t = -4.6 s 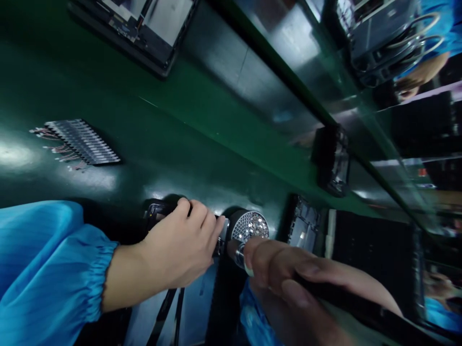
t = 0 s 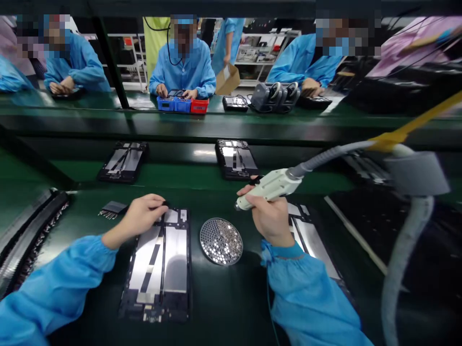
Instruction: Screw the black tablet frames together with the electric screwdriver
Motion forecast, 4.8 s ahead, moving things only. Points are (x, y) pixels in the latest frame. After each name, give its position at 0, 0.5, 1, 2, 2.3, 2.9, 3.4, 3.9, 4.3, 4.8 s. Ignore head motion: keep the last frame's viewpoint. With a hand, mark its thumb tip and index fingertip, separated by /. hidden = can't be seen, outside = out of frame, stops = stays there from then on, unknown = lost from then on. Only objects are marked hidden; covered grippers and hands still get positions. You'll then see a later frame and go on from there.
white electric screwdriver: (273, 187) (278, 187) (276, 192) (232, 219) (219, 219) (198, 209) (200, 211) (241, 219) (238, 219) (205, 218)
black tablet frame: (159, 264) (160, 268) (162, 268) (176, 301) (175, 299) (178, 301) (176, 299) (169, 285) stops
left hand: (164, 206)/(162, 209) (189, 216)/(189, 215) (183, 228)/(189, 213) (195, 258)/(195, 236) stops
right hand: (247, 194)/(252, 185) (250, 194)/(255, 183) (247, 197)/(250, 184) (211, 227)/(209, 216) (209, 225)/(207, 211) (191, 217)/(187, 206) (191, 218)/(187, 210) (221, 224)/(221, 211) (219, 224)/(217, 213) (198, 227)/(193, 210)

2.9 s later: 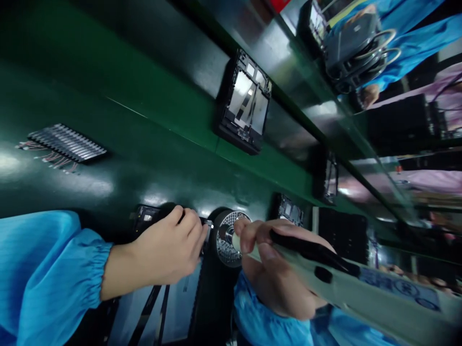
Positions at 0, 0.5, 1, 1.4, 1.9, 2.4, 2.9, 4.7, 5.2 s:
white electric screwdriver: (354, 286) (351, 288) (401, 312) (386, 303) outside (343, 324) (311, 310) outside (460, 251)
black tablet frame: (245, 102) (245, 102) (245, 102) (245, 102) (245, 102) (245, 102) (245, 102) outside (145, 118)
left hand: (201, 255)/(206, 225) (200, 253)/(206, 224) (203, 252)/(206, 223) (202, 253)/(205, 223) (201, 252)/(206, 224) (202, 254)/(206, 227) (201, 253)/(202, 229) (203, 91)/(212, 71) unknown
right hand: (261, 242)/(282, 234) (254, 238)/(271, 237) (293, 258)/(317, 248) (283, 252)/(304, 246) (282, 278)/(327, 273) (246, 266)/(269, 261) (241, 266)/(262, 259) (426, 237)/(450, 228) (444, 236)/(443, 217)

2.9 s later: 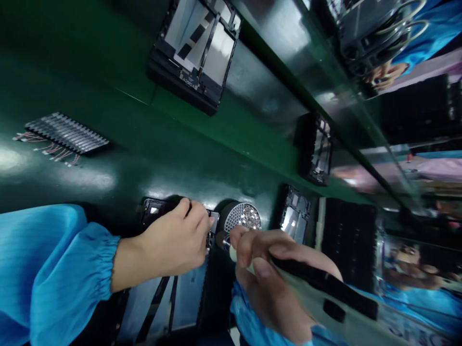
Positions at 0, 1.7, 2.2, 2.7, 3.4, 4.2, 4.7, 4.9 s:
white electric screwdriver: (332, 303) outside outside outside outside outside outside outside
black tablet frame: (196, 48) outside (170, 126) (164, 221) (151, 223) (143, 223) hidden hidden
left hand: (208, 245)/(208, 221) (210, 69)/(220, 46) unknown
right hand: (252, 258)/(278, 251) (457, 225)/outside outside (447, 225)/outside (451, 223)/outside (439, 223)/outside outside/(451, 212) (458, 217)/(444, 212)

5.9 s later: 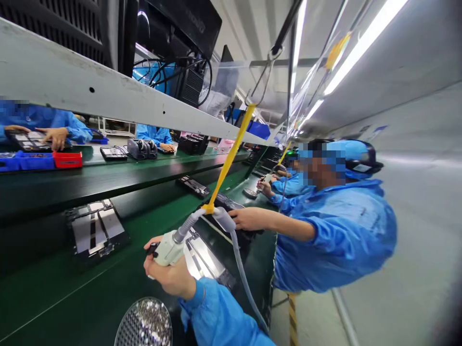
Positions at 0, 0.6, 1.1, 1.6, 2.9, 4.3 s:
white electric screwdriver: (167, 250) (167, 253) (168, 247) (186, 241) (163, 305) outside
left hand: (175, 299)/(176, 268) (176, 309)/(177, 281) unknown
right hand: (141, 263)/(146, 249) (141, 266)/(146, 251) (143, 258)/(148, 244) (162, 257)/(167, 230) (144, 329)/(137, 318) outside

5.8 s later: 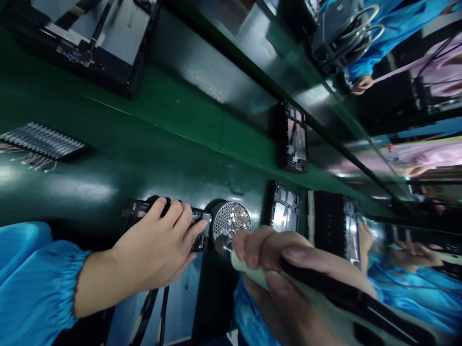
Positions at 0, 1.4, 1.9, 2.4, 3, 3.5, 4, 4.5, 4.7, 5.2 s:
white electric screwdriver: (346, 308) (430, 327) (430, 257) (421, 222) outside outside (441, 229) (437, 231) outside (389, 296)
black tablet frame: (90, 34) (90, 34) (90, 34) outside (129, 244) (129, 229) (126, 239) (123, 240) (128, 233) (150, 272)
right hand: (264, 271)/(299, 261) (321, 264)/(393, 258) (401, 221)/(426, 207) (381, 199)/(367, 177) (453, 221)/(399, 191) (454, 226)/(394, 194) (412, 210)/(397, 184) (386, 204)/(384, 188) (376, 221)/(401, 208) (287, 249)/(308, 243)

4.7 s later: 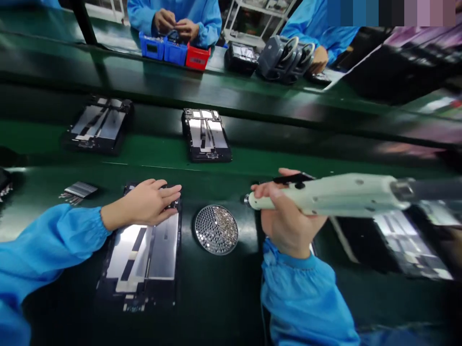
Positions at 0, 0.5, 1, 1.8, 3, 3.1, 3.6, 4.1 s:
white electric screwdriver: (328, 195) (268, 232) (260, 229) (200, 205) (199, 210) (197, 212) (223, 210) (258, 211)
black tablet frame: (143, 250) (165, 288) (166, 292) (176, 293) (179, 294) (181, 295) (174, 295) (164, 289)
left hand: (174, 213)/(180, 199) (183, 244)/(184, 221) stops
right hand: (267, 190)/(281, 177) (226, 224)/(227, 213) (224, 224)/(222, 212) (190, 210)/(182, 194) (188, 211)/(184, 199) (187, 211)/(184, 203) (209, 210)/(209, 194) (228, 213)/(226, 200)

